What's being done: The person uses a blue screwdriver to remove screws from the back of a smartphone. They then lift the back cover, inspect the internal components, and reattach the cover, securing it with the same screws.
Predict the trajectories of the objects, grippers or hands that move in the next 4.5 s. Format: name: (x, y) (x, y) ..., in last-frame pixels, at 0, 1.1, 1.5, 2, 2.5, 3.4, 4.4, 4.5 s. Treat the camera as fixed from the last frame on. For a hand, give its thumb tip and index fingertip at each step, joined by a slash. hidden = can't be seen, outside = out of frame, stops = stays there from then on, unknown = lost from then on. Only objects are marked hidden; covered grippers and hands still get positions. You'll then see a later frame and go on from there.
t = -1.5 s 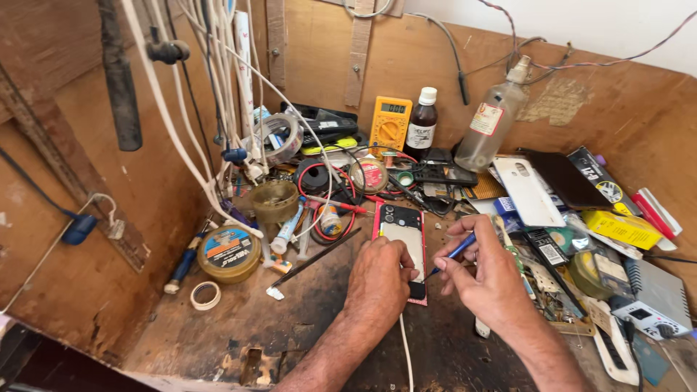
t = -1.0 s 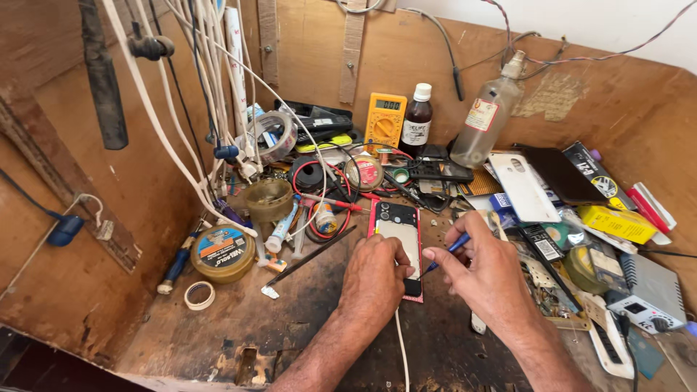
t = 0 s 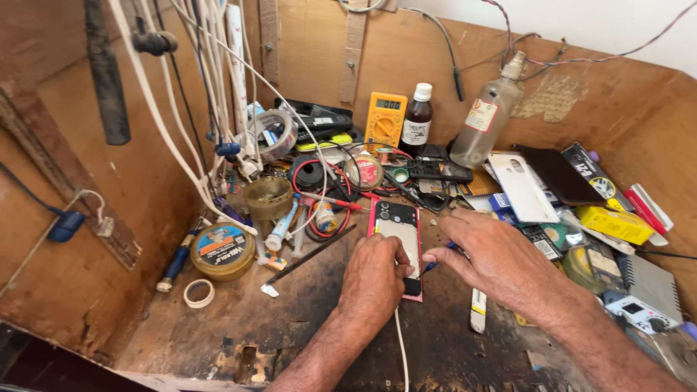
right hand: (434, 260)/(444, 236) (429, 258)/(431, 230) (427, 260)/(426, 231) (426, 265)/(434, 247) (429, 263)/(435, 249) (430, 267)/(448, 252) stops

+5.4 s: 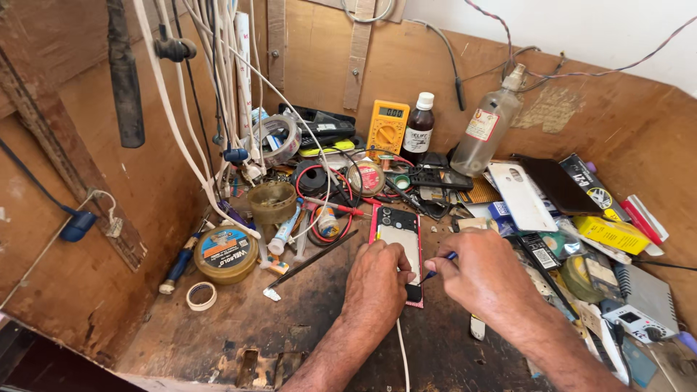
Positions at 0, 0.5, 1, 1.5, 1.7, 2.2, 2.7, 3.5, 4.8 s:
blue precision screwdriver: (445, 260) (450, 272) (464, 266) (446, 261) (432, 261) (416, 254) (418, 253) (453, 236) (389, 265)
left hand: (409, 276)/(402, 272) (399, 270)/(397, 264) (364, 262)/(368, 249) (355, 316)/(371, 296) (364, 331)/(369, 320) (381, 320)/(378, 305) (386, 319)/(380, 303) (385, 322)/(382, 309) (372, 341)/(377, 312)
right hand: (433, 265)/(442, 261) (444, 264)/(445, 236) (446, 266)/(471, 237) (442, 259)/(453, 240) (430, 260)/(441, 240) (410, 252)/(421, 244) (416, 249)/(422, 240) (440, 245)/(449, 235) (375, 272)/(383, 263)

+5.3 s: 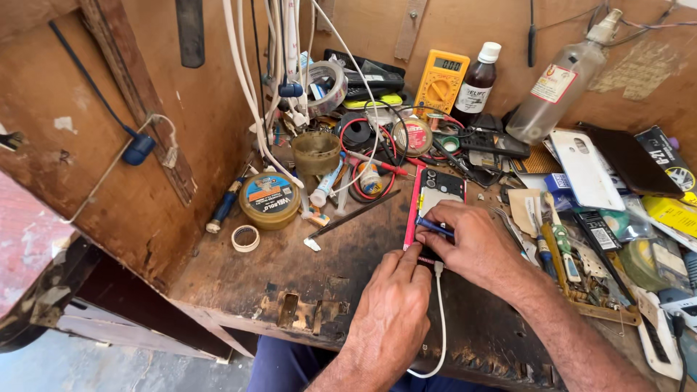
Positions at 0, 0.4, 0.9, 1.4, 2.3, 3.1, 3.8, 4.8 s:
blue precision screwdriver: (438, 229) (443, 227) (446, 225) (463, 199) (454, 226) (446, 223) (437, 210) (444, 210)
left hand: (409, 301)/(417, 267) (409, 298)/(419, 266) (410, 303)/(418, 272) (422, 296)/(420, 268) stops
right hand: (422, 237)/(427, 228) (424, 237)/(430, 233) (428, 233)/(432, 234) (454, 206)/(451, 193) (458, 224)/(468, 199) (447, 222)/(457, 200) (428, 209)/(439, 191) (432, 205)/(452, 183)

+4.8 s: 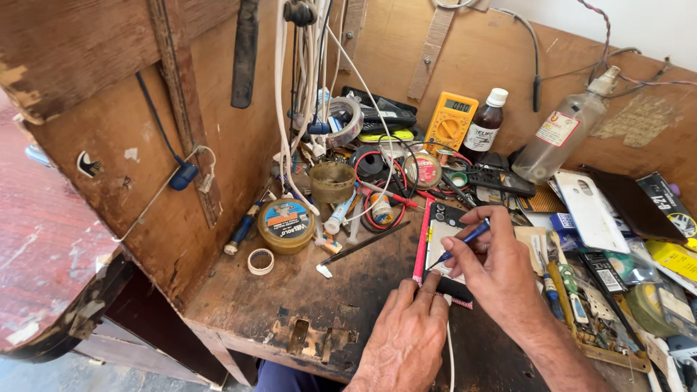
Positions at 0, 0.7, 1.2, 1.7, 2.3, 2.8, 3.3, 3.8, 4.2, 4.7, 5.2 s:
left hand: (432, 327)/(432, 302) (428, 328)/(431, 302) (431, 328)/(433, 299) (407, 318)/(416, 308) (417, 330)/(425, 293) stops
right hand: (447, 241)/(466, 221) (456, 251)/(463, 231) (439, 244)/(460, 231) (453, 247)/(467, 230) (446, 250)/(460, 234) (444, 246)/(465, 227) (443, 251)/(458, 231) (441, 249)/(456, 225) (444, 250)/(456, 229) stops

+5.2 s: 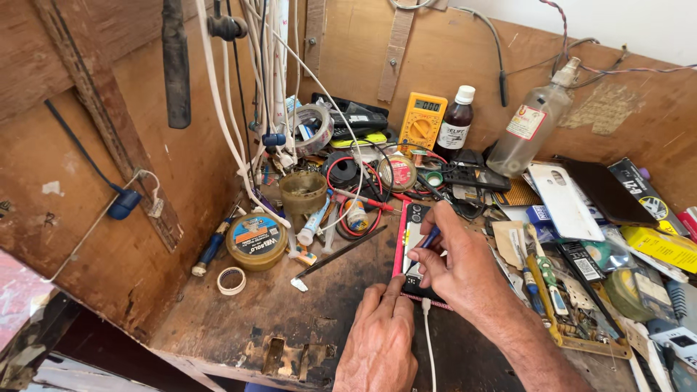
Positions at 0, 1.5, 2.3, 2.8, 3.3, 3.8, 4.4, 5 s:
blue precision screwdriver: (426, 245) (523, 256) (523, 266) stops
black smartphone with exposed back: (421, 250) (440, 249) (438, 250) (447, 226) (459, 212) (452, 217) (450, 228) (426, 222)
left hand: (394, 338)/(402, 299) (455, 281)/(403, 238) (448, 271)/(413, 262) (445, 243)/(434, 243) (456, 239)/(443, 222) (472, 243)/(440, 224) (440, 238)/(431, 234) (421, 223)/(418, 213)
right hand: (413, 252)/(424, 234) (524, 262)/(535, 253) (456, 266)/(459, 265) (477, 251)/(464, 245) (463, 250)/(449, 243) (459, 245)/(432, 240) (459, 247)/(427, 250) (456, 252)/(454, 241)

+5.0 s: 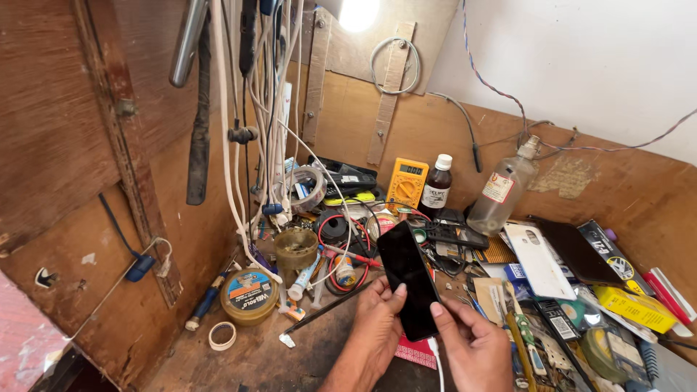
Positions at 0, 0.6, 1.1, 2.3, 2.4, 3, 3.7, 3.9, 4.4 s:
left hand: (407, 282)/(404, 273) (431, 299)/(419, 274) (434, 298)/(418, 278) (445, 303)/(422, 278) (444, 305)/(423, 278) (448, 306)/(423, 280) (440, 307)/(419, 280) stops
right hand: (438, 311)/(437, 300) (429, 321)/(436, 307) (447, 317)/(441, 304) (449, 279)/(435, 279) (448, 279)/(435, 278) (452, 280)/(439, 281) (445, 282)/(441, 289) (445, 283)/(439, 287) (443, 283)/(434, 286)

